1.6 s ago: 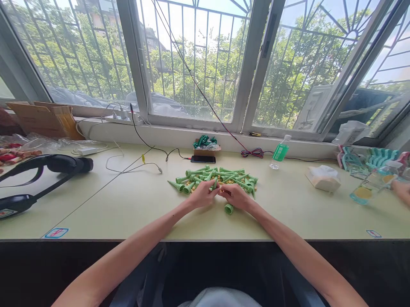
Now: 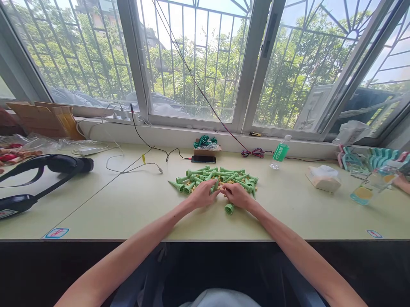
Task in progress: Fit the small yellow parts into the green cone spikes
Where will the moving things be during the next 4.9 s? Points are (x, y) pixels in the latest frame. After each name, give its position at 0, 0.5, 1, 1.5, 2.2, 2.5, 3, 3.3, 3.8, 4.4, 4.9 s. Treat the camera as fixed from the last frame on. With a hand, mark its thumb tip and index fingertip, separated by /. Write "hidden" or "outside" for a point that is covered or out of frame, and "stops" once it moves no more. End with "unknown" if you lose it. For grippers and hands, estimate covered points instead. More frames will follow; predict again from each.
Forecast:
green cone spike: (215, 187) (217, 187) (219, 192) (220, 192) (222, 187) (226, 182) (240, 173) (240, 173) (239, 177) stops
left hand: (221, 191)/(220, 189) (219, 193)/(218, 189) (224, 202)/(223, 188) (216, 200)/(219, 196) (216, 193)/(220, 190) (214, 194)/(218, 190) stops
right hand: (222, 190)/(225, 196) (222, 188)/(223, 193) (219, 192)/(226, 194) (218, 193)/(225, 197) (219, 193)/(226, 196) (223, 186)/(230, 191) (236, 176)/(238, 180) (236, 176)/(238, 179) (224, 185)/(231, 190) stops

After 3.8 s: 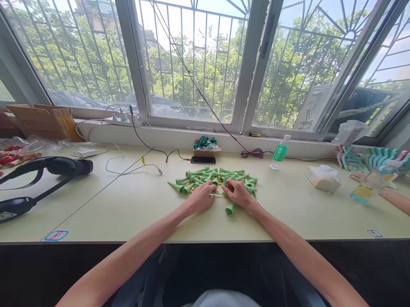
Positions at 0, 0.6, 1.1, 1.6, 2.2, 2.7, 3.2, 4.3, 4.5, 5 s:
left hand: (212, 194)/(216, 194) (212, 195)/(217, 194) (213, 196)/(217, 195) (213, 197)/(217, 196) (219, 188)/(220, 187) (220, 188)/(217, 191) stops
right hand: (224, 186)/(231, 190) (226, 183)/(232, 189) (224, 185)/(230, 190) (222, 187)/(228, 192) (225, 187)/(228, 188) (229, 180)/(231, 185) (232, 178)/(231, 182) (233, 186)/(232, 185) (232, 186)/(231, 181) (232, 185)/(231, 186)

